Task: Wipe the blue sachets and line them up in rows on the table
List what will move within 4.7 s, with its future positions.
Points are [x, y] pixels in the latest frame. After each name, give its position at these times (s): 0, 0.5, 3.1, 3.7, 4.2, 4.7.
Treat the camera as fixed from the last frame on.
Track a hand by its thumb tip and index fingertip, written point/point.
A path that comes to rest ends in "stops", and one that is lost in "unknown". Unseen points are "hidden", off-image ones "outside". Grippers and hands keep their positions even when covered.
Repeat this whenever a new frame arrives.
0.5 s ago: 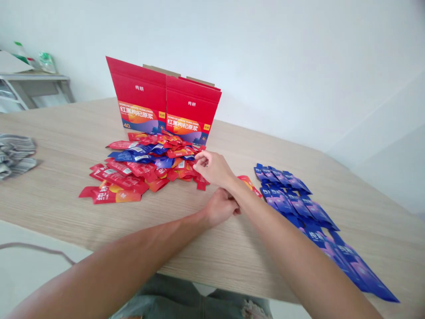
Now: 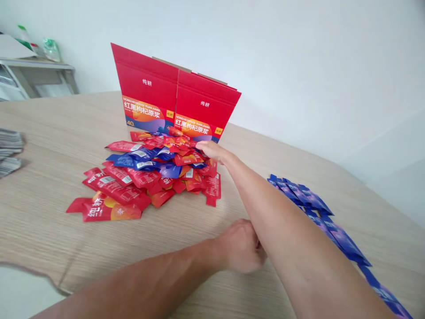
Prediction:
blue sachet: hidden hidden hidden hidden [231, 159] [287, 206]
blue sachet: hidden hidden hidden hidden [214, 162] [239, 190]
left hand: [268, 259]/[288, 249] [268, 261]/[284, 259] unknown
right hand: [193, 147]/[190, 150] [188, 152]/[188, 151] [190, 161]/[195, 158] unknown

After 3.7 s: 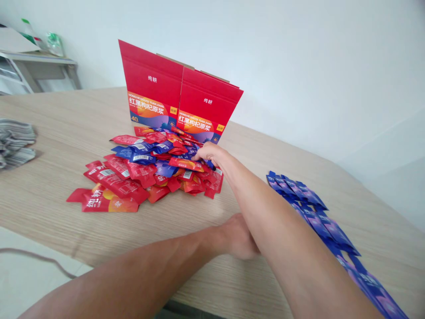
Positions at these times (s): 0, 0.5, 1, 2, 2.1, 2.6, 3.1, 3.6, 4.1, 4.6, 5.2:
blue sachet: hidden [233, 152] [282, 191] [404, 305] [403, 304] outside outside [390, 296] [417, 303] outside [384, 294]
blue sachet: hidden [215, 156] [239, 182] [238, 186] [237, 187] [241, 189] [243, 190] [248, 194] stops

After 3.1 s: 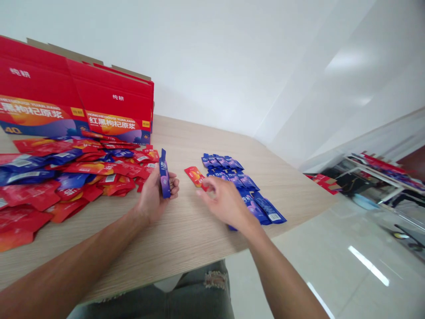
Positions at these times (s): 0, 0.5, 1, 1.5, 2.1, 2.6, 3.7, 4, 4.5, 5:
blue sachet: [268, 208] [268, 207] [272, 204] [286, 193] [265, 207] [261, 209] [269, 210] stops
blue sachet: [164, 175] [169, 177] [171, 179] [171, 179] [171, 179] [180, 184] [184, 179] [183, 177] [210, 160] [231, 160]
left hand: [159, 161]/[174, 176] [166, 163]/[179, 178] [168, 164]/[179, 177] [168, 164]/[180, 177] [168, 169]/[180, 176] [181, 181]/[180, 181] [187, 175]/[186, 173] [185, 175]/[183, 178] [189, 181]/[191, 182] [197, 199]/[200, 202]
right hand: [200, 192]/[203, 186] [263, 208]/[273, 213] [267, 202]/[269, 203] [276, 193]/[279, 193] [258, 202]/[269, 204] [252, 195]/[256, 197] unknown

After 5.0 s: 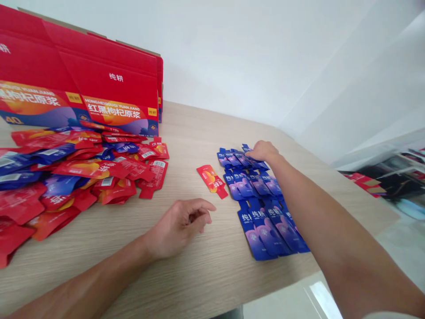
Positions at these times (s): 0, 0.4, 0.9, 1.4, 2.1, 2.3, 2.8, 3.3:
blue sachet: hidden hidden [122, 150] [126, 141] [147, 182] [146, 181] [160, 183] [237, 151]
left hand: [212, 218]/[215, 219] [211, 219]/[214, 223] [206, 224]/[215, 226] [185, 197]/[179, 171] [166, 171]/[168, 171] [156, 164]/[165, 171] [159, 162]/[178, 174] [205, 215]/[209, 191]
right hand: [246, 154]/[255, 153] [245, 158]/[254, 156] [149, 156]/[152, 152] [140, 139]/[142, 144] [141, 173]/[148, 176] [151, 190]/[156, 180] [159, 196]/[172, 183] [232, 153]/[241, 151]

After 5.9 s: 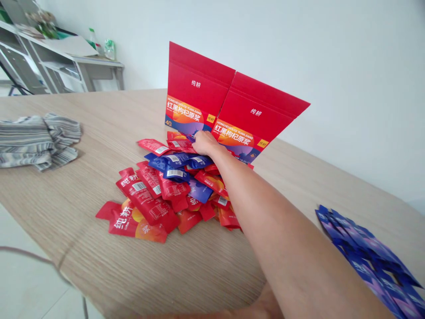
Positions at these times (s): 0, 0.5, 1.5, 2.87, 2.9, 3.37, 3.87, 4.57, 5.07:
blue sachet: [193, 138] [226, 124] [297, 212] [424, 305] [424, 305] [404, 294] [398, 292] hidden hidden
right hand: [193, 144]/[194, 140] [218, 124]/[216, 122] [299, 231]/[284, 217] [416, 298]/outside [413, 298]/outside [395, 289]/[406, 295] [385, 281]/[399, 290] [272, 234]/[265, 226] [205, 197]/[199, 196]

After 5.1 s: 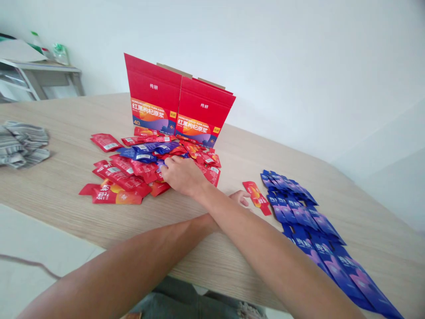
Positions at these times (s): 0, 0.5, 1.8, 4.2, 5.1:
blue sachet: [160, 166] [196, 164] [325, 210] hidden hidden
blue sachet: [165, 148] [165, 148] [165, 148] [157, 148] [192, 133]
right hand: [167, 169]/[165, 173] [220, 163]/[217, 167] [315, 205]/[327, 210] [150, 156]/[135, 150] [204, 133]/[197, 124]

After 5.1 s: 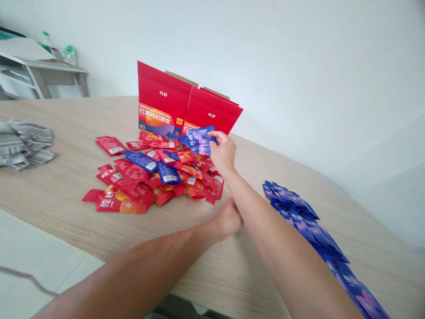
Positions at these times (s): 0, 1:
blue sachet: [199, 141] [259, 212]
left hand: [243, 190]/[244, 194] [249, 188]/[262, 199]
right hand: [212, 142]/[205, 133] [246, 206]/[250, 198]

